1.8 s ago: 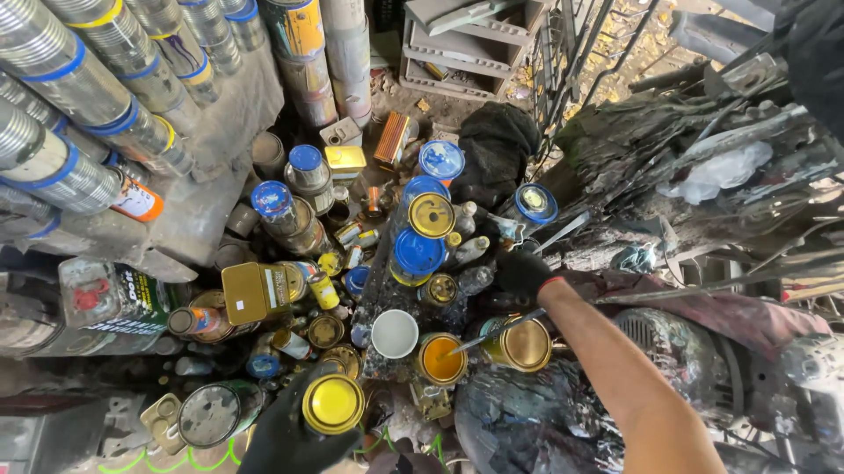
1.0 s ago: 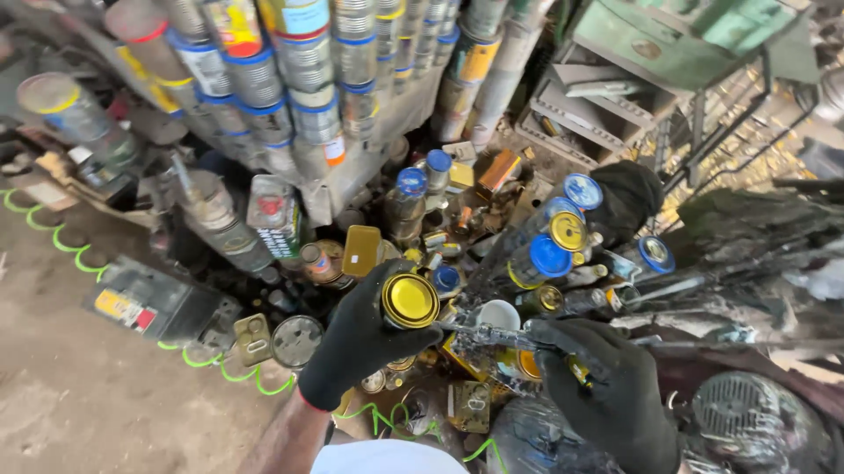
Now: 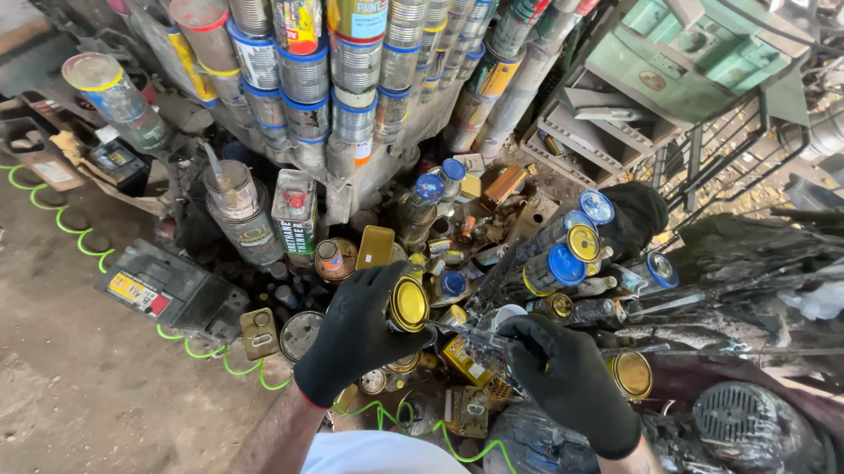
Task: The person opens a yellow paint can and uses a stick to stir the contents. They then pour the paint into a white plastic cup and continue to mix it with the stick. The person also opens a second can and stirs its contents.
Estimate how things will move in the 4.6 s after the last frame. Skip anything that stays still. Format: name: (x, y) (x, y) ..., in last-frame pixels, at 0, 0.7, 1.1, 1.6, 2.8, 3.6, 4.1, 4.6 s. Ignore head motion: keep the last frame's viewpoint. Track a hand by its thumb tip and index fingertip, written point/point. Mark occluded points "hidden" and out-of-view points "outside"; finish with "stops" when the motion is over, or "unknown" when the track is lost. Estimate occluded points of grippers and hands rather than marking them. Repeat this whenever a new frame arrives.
small yellow tin can: (404, 307) (411, 306) (405, 308) (415, 297) (422, 316) (433, 334) (444, 319) (458, 343)
small yellow can lid: (411, 303) (418, 302) (411, 305) (418, 292) (427, 312) (439, 332) (447, 313) (461, 339)
paint-stained metal prying tool: (475, 336) (459, 344) (443, 343) (454, 335) (467, 360) (461, 373) (480, 362) (500, 360)
left hand: (426, 336)/(406, 264) (427, 339)/(418, 263) (429, 340)/(419, 270) (441, 328)/(424, 264) (441, 364)/(428, 272) (456, 384)/(452, 298) (468, 355)/(457, 284) (468, 375)/(473, 313)
right hand: (511, 348)/(504, 328) (480, 371)/(467, 331) (464, 362)/(447, 335) (457, 370)/(447, 331) (493, 393)/(476, 348) (478, 392)/(445, 366) (478, 384)/(476, 338) (482, 383)/(486, 360)

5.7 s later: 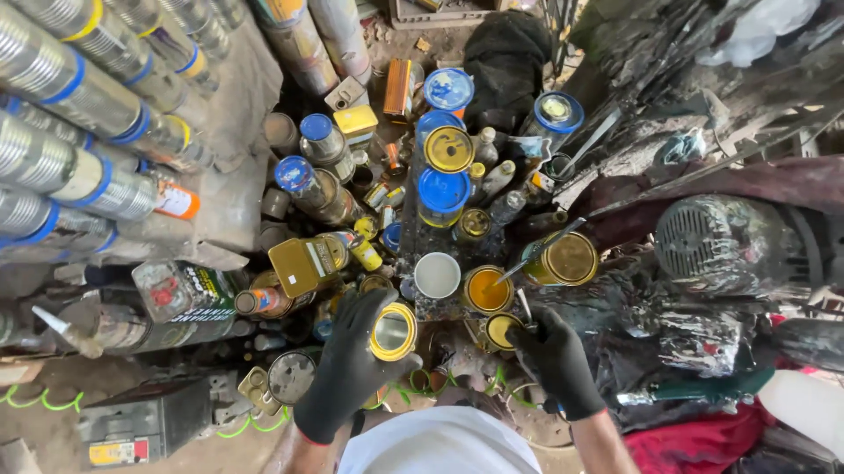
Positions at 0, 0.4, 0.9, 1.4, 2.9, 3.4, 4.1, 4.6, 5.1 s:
small yellow tin can: (392, 333) (416, 287) (423, 269) hidden (384, 353) (477, 225) (506, 228) (502, 232) hidden
small yellow can lid: (502, 330) (500, 345) (510, 347) (513, 342) (388, 356) (479, 224) hidden hidden hidden
paint-stained metal prying tool: (525, 308) (515, 325) (527, 329) (532, 325) (402, 312) (448, 264) (497, 211) hidden hidden
left hand: (414, 361)/(389, 293) (426, 310)/(419, 247) (432, 295)/(431, 235) (431, 296)/(433, 236) (384, 359)/(371, 295) (497, 236)/(493, 211) (423, 274)/(414, 258) (428, 283)/(412, 257) (450, 290)/(422, 243)
right hand: (509, 332)/(515, 318) (512, 345)/(521, 332) (523, 350)/(531, 339) (526, 345)/(534, 334) (390, 357)/(384, 311) (491, 262)/(495, 205) (496, 241)/(520, 210) (496, 247)/(515, 214) (498, 233)/(505, 218)

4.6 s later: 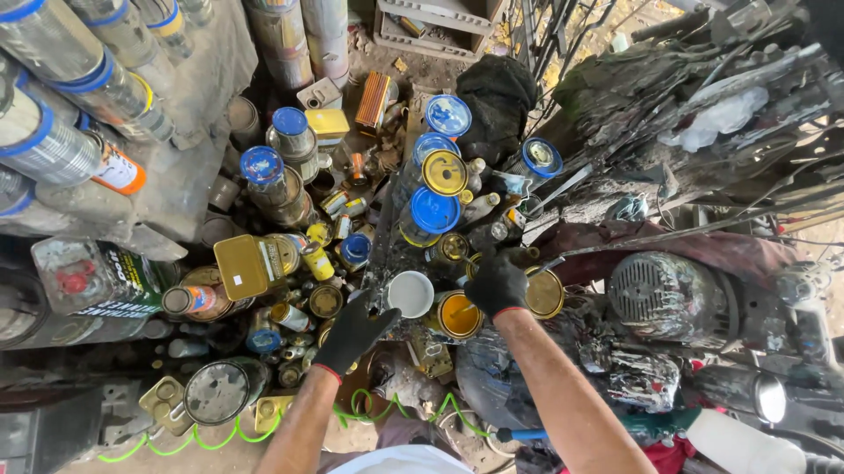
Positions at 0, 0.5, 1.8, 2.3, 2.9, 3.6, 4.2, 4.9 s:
long stirring stick: (543, 267) (543, 267) (543, 267) (543, 267) (496, 291) (515, 358) (519, 348) (422, 292)
left hand: (398, 312)/(383, 282) (415, 319)/(393, 268) (401, 313)/(402, 260) (407, 317)/(402, 262) (398, 306)/(400, 265) (405, 322)/(401, 260) (404, 321)/(397, 265) (407, 323)/(390, 271)
right hand: (467, 281)/(488, 251) (469, 268)/(476, 253) (535, 206)/(540, 206) (509, 241)/(516, 240) (509, 292)/(510, 284) (509, 348)/(506, 339) (534, 351)/(531, 343) (420, 291)/(421, 290)

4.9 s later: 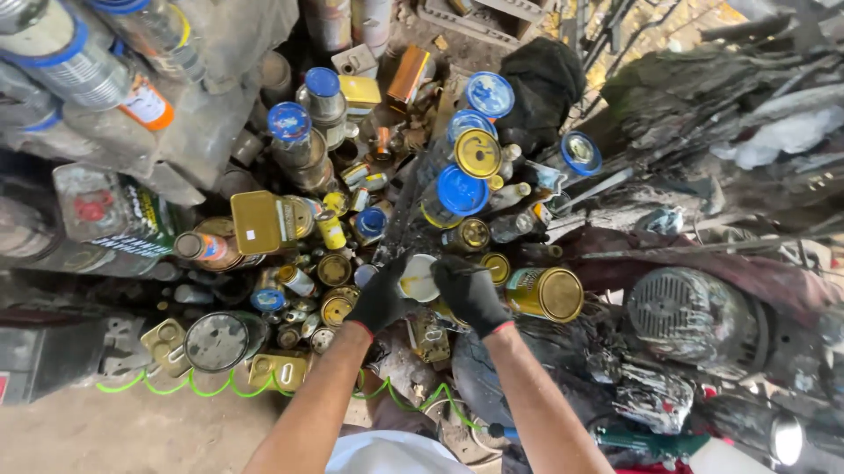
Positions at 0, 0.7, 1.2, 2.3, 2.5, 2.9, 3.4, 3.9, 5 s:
long stirring stick: (442, 274) (463, 293) (454, 281) (466, 275) (461, 281) (460, 282) (465, 279) (455, 295) (446, 279)
right hand: (438, 272)/(439, 272) (445, 292)/(442, 286) (441, 289)/(435, 280) (439, 275)/(436, 272) (440, 280)/(439, 278) (441, 283)/(440, 282) (444, 282)/(440, 277) (430, 296)/(425, 291) (429, 288)/(423, 283)

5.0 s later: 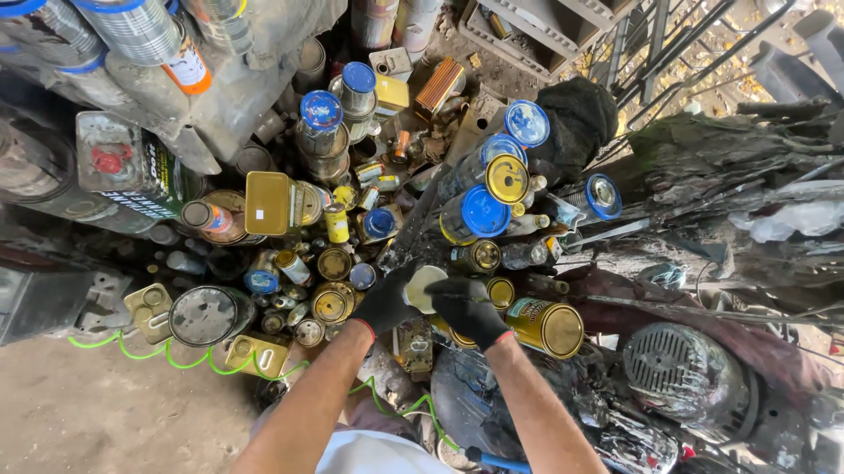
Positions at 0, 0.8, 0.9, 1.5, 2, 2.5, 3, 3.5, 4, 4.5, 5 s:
long stirring stick: (456, 294) (459, 290) (473, 298) (465, 306) (473, 282) (473, 297) (470, 308) (465, 299) (470, 289) (476, 297) (471, 314)
right hand: (440, 300)/(434, 294) (448, 300)/(442, 293) (456, 301)/(451, 294) (443, 306)/(436, 299) (448, 284)/(445, 280) (454, 300)/(449, 293) (446, 308)/(443, 302) (436, 299)/(431, 294) (445, 290)/(441, 285) (451, 294)/(449, 290) (445, 305)/(442, 302)

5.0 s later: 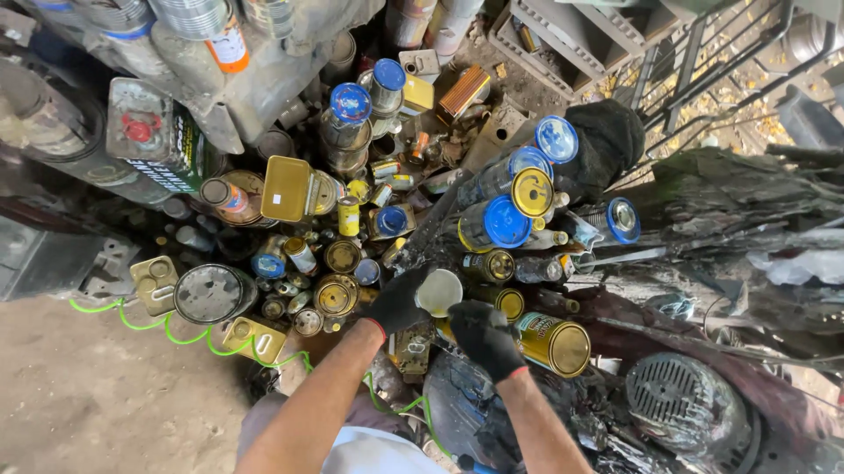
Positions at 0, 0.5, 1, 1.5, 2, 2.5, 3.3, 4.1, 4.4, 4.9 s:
long stirring stick: (481, 323) (480, 312) (479, 295) (483, 304) (483, 300) (494, 298) (497, 309) (477, 312) (479, 303) (474, 317)
right hand: (455, 311)/(453, 307) (455, 305)/(452, 300) (454, 297)/(449, 289) (458, 302)/(454, 298) (452, 299)/(449, 294) (460, 294)/(456, 286) (470, 303)/(466, 297) (457, 305)/(453, 299) (462, 303)/(458, 296) (454, 311)/(449, 304)

